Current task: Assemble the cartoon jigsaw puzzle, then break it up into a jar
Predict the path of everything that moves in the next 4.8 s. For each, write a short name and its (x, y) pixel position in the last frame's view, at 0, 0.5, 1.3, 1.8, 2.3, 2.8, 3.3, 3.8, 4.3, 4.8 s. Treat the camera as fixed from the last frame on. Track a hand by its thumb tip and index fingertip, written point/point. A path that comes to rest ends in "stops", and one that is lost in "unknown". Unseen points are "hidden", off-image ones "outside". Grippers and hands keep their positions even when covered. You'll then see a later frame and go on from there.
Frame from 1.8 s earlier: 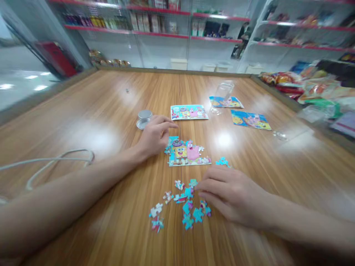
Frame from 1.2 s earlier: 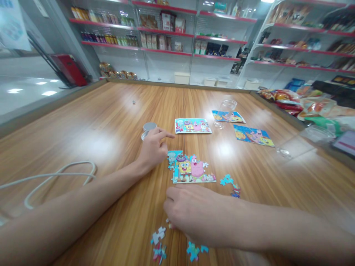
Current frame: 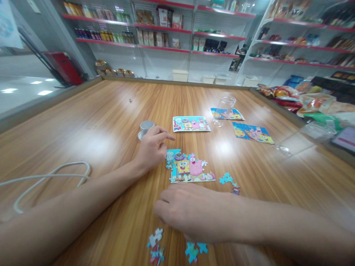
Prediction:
white patterned puzzle piece: (187, 183) (204, 154) (197, 155) (198, 148) (203, 154) (205, 159) (204, 154) (210, 154) stops
left hand: (164, 141)/(175, 140) (187, 181)/(207, 180) (186, 182)/(207, 180) (169, 140)/(176, 141) (177, 153)/(186, 153) (188, 181)/(205, 174) (188, 181)/(206, 175) (186, 181)/(203, 176) stops
right hand: (173, 217)/(169, 221) (204, 155)/(204, 152) (197, 155)/(193, 151) (197, 147)/(195, 145) (203, 152)/(200, 151) (204, 158)/(202, 157) (202, 154)/(200, 152) (209, 152)/(207, 152) (183, 215)/(192, 204) (193, 203)/(186, 206)

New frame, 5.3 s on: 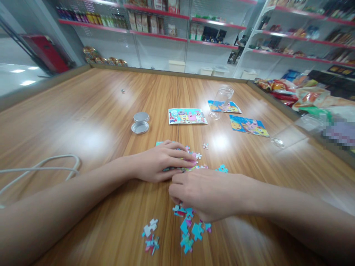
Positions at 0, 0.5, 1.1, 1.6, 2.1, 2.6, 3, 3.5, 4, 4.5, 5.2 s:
white and turquoise puzzle piece: (178, 198) (178, 200) (182, 198) (190, 173) (196, 155) (197, 152) (197, 152) (197, 151) (199, 156) (200, 154) (202, 150)
right hand: (190, 207)/(183, 204) (188, 197)/(187, 197) (193, 191)/(185, 198) (196, 191)/(190, 200) (194, 151)/(194, 151) (194, 146)/(193, 144) (199, 140)/(200, 140) (197, 144)/(196, 149) (196, 151)/(196, 148) (194, 147)/(198, 150) (200, 146)/(200, 148)

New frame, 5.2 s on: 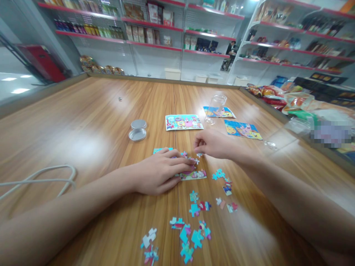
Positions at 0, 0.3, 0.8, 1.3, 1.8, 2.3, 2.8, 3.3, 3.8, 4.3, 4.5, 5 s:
white patterned puzzle piece: (201, 151) (201, 151) (201, 151) (201, 148) (198, 154) (195, 155) (197, 157) stops
white and turquoise puzzle piece: (199, 155) (200, 162) stops
right hand: (197, 152)/(197, 153) (199, 160)/(199, 159) (196, 161)/(203, 160) (203, 155)/(200, 148) (194, 152)/(193, 152) (193, 152)/(190, 154) (196, 155)/(196, 155) (199, 158)/(198, 157) (223, 169)/(220, 172) (197, 258)/(183, 226) (204, 252)/(200, 216) (208, 236)/(205, 226)

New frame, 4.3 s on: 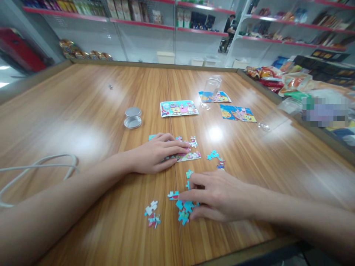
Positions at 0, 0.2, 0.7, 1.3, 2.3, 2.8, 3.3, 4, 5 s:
turquoise multicolored puzzle piece: (197, 205) (197, 205) (196, 200) (200, 202) (188, 140) stops
right hand: (192, 221)/(181, 199) (198, 216)/(195, 191) (202, 205)/(200, 198) (201, 205)/(202, 200) (186, 136)/(184, 137) (186, 135)/(184, 133) (190, 133)/(188, 131) (193, 171)/(190, 168) (185, 187)/(182, 184)

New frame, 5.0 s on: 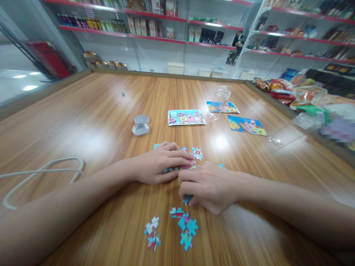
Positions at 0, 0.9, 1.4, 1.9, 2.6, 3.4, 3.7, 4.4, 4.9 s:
turquoise puzzle piece: (188, 199) (194, 148) (195, 147) (194, 148) (186, 150) (186, 144) (180, 144) (194, 146) (195, 145)
right hand: (190, 203)/(187, 198) (194, 145)/(192, 145) (194, 143)/(192, 142) (193, 145)/(194, 142) (189, 147)/(186, 145) (185, 139)/(185, 137) (177, 141)/(178, 137) (192, 143)/(194, 140) (193, 142)/(194, 139)

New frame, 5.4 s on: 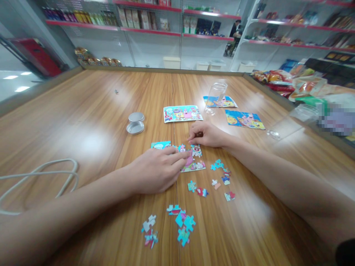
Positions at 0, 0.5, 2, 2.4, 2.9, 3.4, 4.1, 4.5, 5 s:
turquoise and pink puzzle piece: (181, 218) (181, 218) hidden hidden (197, 139) stops
right hand: (189, 143)/(192, 142) (188, 140)/(190, 141) (183, 213)/(181, 213) (182, 180)/(175, 187) (195, 137)/(194, 137) (196, 139)/(196, 139) (196, 141)/(199, 141) (227, 174)/(225, 162) (211, 188)/(213, 181)

